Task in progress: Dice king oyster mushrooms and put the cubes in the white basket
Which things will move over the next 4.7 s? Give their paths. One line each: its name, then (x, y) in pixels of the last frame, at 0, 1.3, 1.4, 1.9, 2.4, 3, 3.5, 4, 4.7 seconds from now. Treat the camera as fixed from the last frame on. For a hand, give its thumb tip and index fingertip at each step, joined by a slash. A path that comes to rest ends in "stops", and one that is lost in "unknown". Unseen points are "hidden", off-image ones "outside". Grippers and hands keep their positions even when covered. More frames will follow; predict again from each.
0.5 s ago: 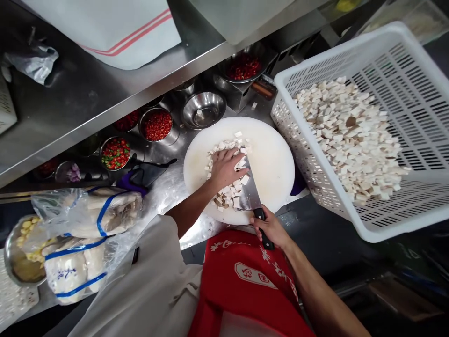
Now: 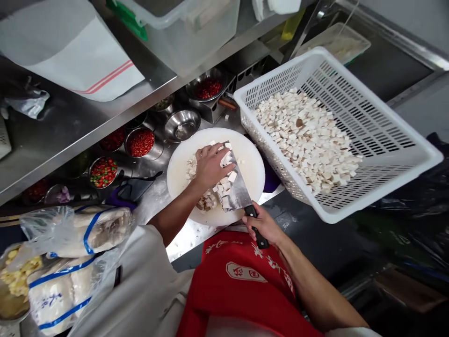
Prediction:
steel cleaver with black handle: (241, 192) (346, 178) (294, 186) (262, 176) (220, 180) (221, 174) (335, 127) (405, 114) hidden
bunch of diced mushroom cubes: hidden (197, 168) (197, 168) (210, 178) (206, 183) (212, 172) (318, 119) hidden hidden
left hand: (233, 164)/(230, 151) (231, 118)/(228, 118) (221, 140)/(215, 134) (207, 159)/(207, 153) (203, 160)/(205, 153) (208, 145)/(212, 149) (324, 72)/(319, 85) (340, 119)/(333, 114) (219, 210)/(201, 192)
right hand: (243, 219)/(247, 212) (367, 226)/(362, 218) (331, 229)/(325, 220) (270, 205)/(276, 201) (225, 205)/(231, 199) (224, 200)/(231, 194) (321, 163)/(330, 159) (392, 155)/(401, 148) unknown

